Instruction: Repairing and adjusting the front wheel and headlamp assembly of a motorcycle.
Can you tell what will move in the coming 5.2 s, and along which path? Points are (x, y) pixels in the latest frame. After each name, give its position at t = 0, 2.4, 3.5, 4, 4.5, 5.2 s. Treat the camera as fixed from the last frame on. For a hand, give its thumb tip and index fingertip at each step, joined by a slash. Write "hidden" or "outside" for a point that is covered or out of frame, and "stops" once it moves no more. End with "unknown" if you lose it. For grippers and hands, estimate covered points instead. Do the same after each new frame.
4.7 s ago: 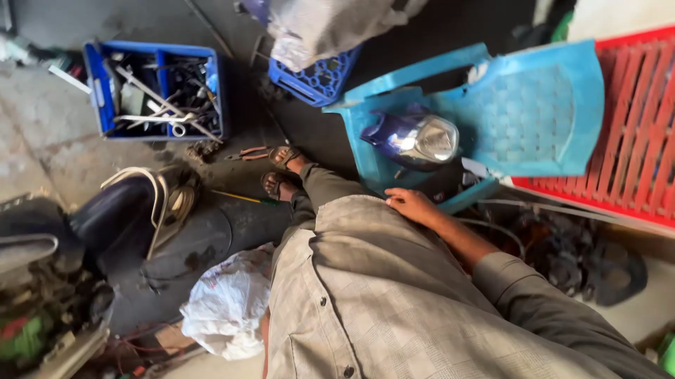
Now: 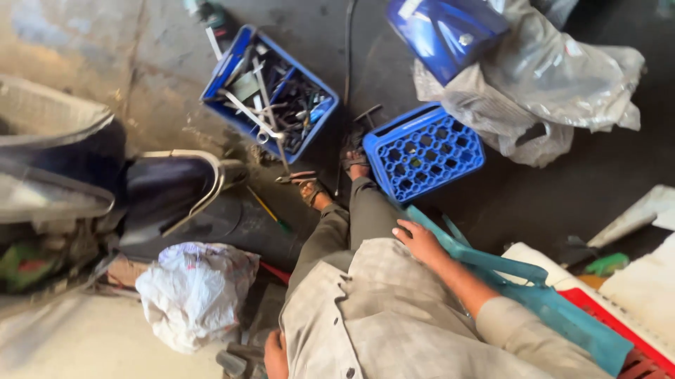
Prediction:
right hand: (396, 230)/(401, 219) (367, 74)/(353, 81) (338, 109)/(341, 108) (306, 110)/(311, 107) (272, 97)/(267, 95) (272, 81)/(273, 82)

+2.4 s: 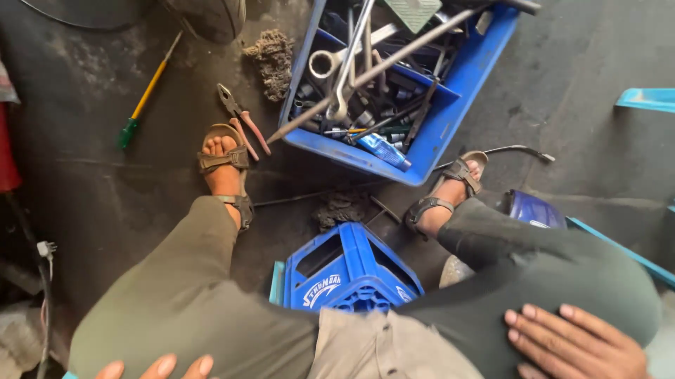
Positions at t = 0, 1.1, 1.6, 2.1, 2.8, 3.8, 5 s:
small translucent plastic bit case: hidden hidden hidden hidden hidden (555, 47) (593, 57)
right hand: (533, 348)/(516, 321) (515, 354)/(516, 356) (579, 359)/(584, 365) (404, 102)/(405, 88) (394, 74)/(393, 75) (547, 82)/(579, 41) (593, 81)/(623, 67)

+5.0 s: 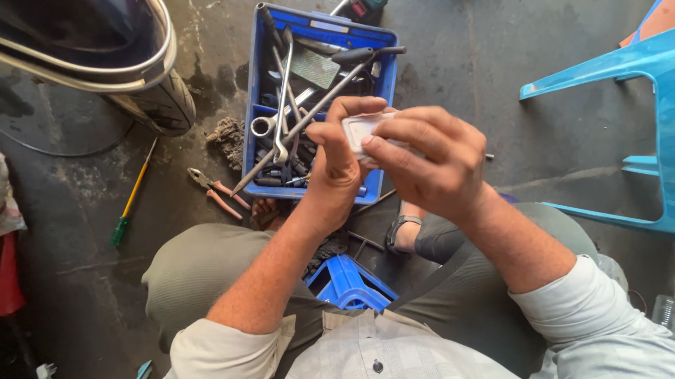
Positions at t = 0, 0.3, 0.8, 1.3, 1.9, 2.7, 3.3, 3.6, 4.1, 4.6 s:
small translucent plastic bit case: (369, 135) (391, 140) (384, 132) (362, 118) (368, 119) (365, 121) (354, 111) (360, 113) (376, 100) (400, 117)
small metal screwdriver bit: hidden hidden (397, 141) (376, 127) (406, 106) (455, 72) hidden hidden hidden hidden
left hand: (316, 130)/(378, 107) (344, 172)/(385, 91) (351, 120)/(392, 98) (338, 115)/(364, 87) (342, 115)/(373, 91) (333, 105)/(358, 97) (350, 116)/(355, 89) (351, 119)/(358, 90) (366, 136)/(368, 95) (383, 154)/(364, 88)
right hand: (375, 146)/(370, 139) (413, 98)/(419, 88) (421, 91)/(433, 75) (394, 138)/(394, 130) (383, 142)/(376, 129) (442, 89)/(444, 76) (385, 134)/(372, 116) (382, 133)/(375, 117) (393, 113)/(397, 95) (411, 138)/(405, 93)

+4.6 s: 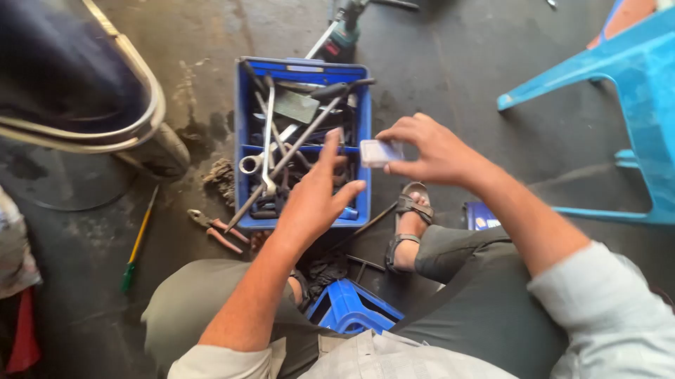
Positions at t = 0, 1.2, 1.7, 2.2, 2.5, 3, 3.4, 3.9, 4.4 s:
small translucent plastic bit case: (380, 153) (398, 171) stops
T-handle socket wrench with blue grip: (390, 3) hidden hidden (504, 13) (504, 77) (311, 206) (239, 214) (212, 233) (211, 240)
left hand: (364, 186)/(342, 130) (346, 229)/(346, 211) (369, 214)/(355, 197) (363, 220)/(351, 200) (379, 183)/(365, 160) (237, 240)/(262, 233) (89, 294)/(141, 285) (46, 314)/(101, 307) (48, 317)/(105, 310)
right hand: (390, 170)/(379, 131) (426, 37)/(428, 37) unknown

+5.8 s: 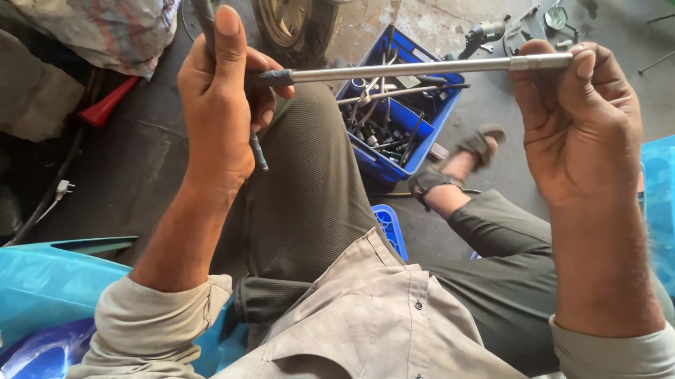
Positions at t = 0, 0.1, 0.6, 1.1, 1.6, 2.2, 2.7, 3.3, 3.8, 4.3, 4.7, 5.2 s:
T-handle socket wrench with blue grip: (380, 72) (379, 64) (386, 13) (259, 29) (181, 29) outside outside outside outside outside (219, 2) outside
left hand: (221, 23)/(252, 67) (221, 21)/(252, 63) outside/(269, 16) (154, 10)/(156, 32) (90, 16)/(92, 31) outside outside outside outside (187, 7)/(180, 7) (200, 20)/(189, 11) (200, 2)/outside
right hand: (581, 64)/(571, 75) (581, 57)/(571, 68) outside outside outside outside outside outside outside outside outside outside

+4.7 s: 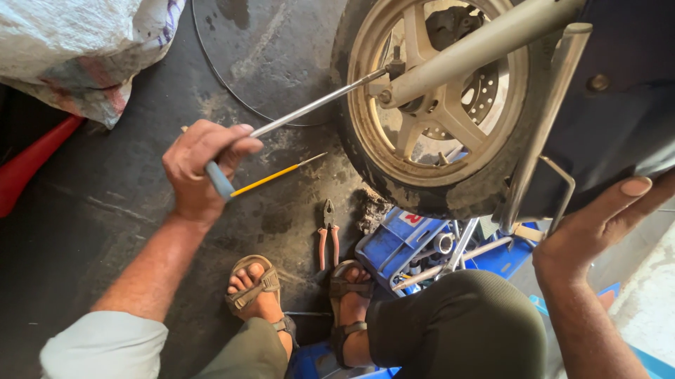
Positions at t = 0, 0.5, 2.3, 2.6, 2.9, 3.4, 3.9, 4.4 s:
T-handle socket wrench with blue grip: (295, 113) (301, 92) (281, 104) (294, 90) (298, 88) (290, 88) (297, 76) (296, 65)
left hand: (258, 139)/(243, 125) (268, 128)/(262, 107) (241, 94)/(227, 86) (231, 130)/(171, 66) (192, 116)/(191, 44) (208, 81)/(221, 92) (211, 59)/(208, 84) (204, 53)/(202, 71)
right hand: (634, 187)/outside (624, 189)/(664, 178) unknown

